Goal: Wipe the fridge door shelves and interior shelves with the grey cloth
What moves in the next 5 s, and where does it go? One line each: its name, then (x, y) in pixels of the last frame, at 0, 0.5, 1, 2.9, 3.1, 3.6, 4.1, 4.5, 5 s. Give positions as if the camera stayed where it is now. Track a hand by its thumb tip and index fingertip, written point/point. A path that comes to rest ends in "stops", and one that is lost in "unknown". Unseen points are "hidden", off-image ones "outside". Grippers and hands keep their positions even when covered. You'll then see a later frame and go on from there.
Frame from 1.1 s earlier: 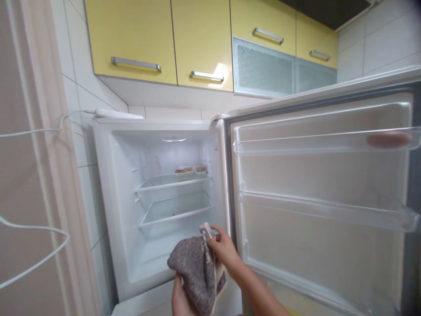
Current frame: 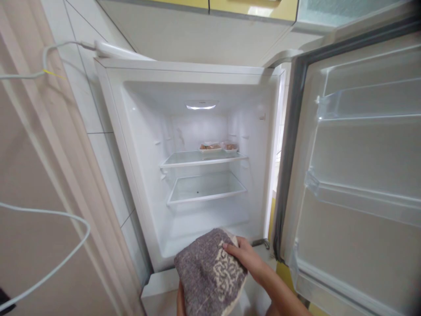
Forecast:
grey and cream cloth: (210, 272) (212, 251) (216, 232) (217, 227) (218, 228) (219, 233) (215, 232) (216, 232) (223, 229)
left hand: (188, 274)/(194, 269) (200, 251)/(201, 246) (191, 233)/(193, 225) (231, 239)/(230, 217) (224, 225)/(225, 213) (219, 227)/(224, 220) (227, 232)/(229, 230) (212, 219)/(214, 216) (213, 226)/(215, 214)
right hand: (225, 241)/(220, 245) (228, 229)/(229, 222) (229, 222)/(228, 213) (235, 216)/(231, 219) (236, 215)/(228, 215) (229, 237)/(229, 237) (228, 224)/(229, 223) (225, 233)/(223, 234) (228, 226)/(225, 227)

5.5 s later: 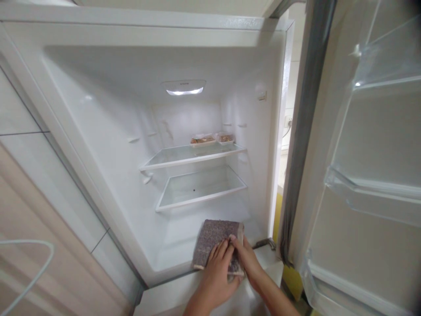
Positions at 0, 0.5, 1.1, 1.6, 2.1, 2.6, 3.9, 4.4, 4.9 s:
grey and cream cloth: (219, 246) (227, 230) (187, 237) (183, 251) (189, 232) (233, 221) (231, 213) (223, 194) (228, 209)
left hand: (234, 276)/(235, 242) (181, 269)/(185, 254) (176, 278)/(174, 259) (163, 285)/(162, 266) (179, 267)/(179, 249) (180, 268)/(184, 251) (181, 268)/(186, 250) unknown

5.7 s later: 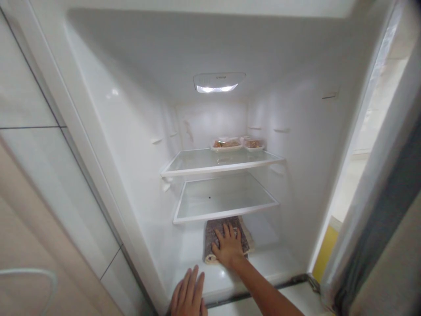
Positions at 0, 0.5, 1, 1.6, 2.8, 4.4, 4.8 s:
grey and cream cloth: (227, 238) (223, 208) (226, 230) (220, 264) (201, 227) hidden (219, 241)
right hand: (212, 244)/(215, 230) (214, 211)/(215, 204) (214, 232)/(216, 223) (200, 268)/(205, 253) (187, 234)/(191, 222) unknown

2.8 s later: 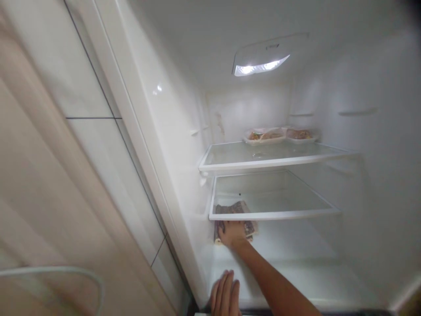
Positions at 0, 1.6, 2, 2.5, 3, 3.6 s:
grey and cream cloth: (234, 222) hidden (255, 240) (253, 246) (314, 256) (255, 219)

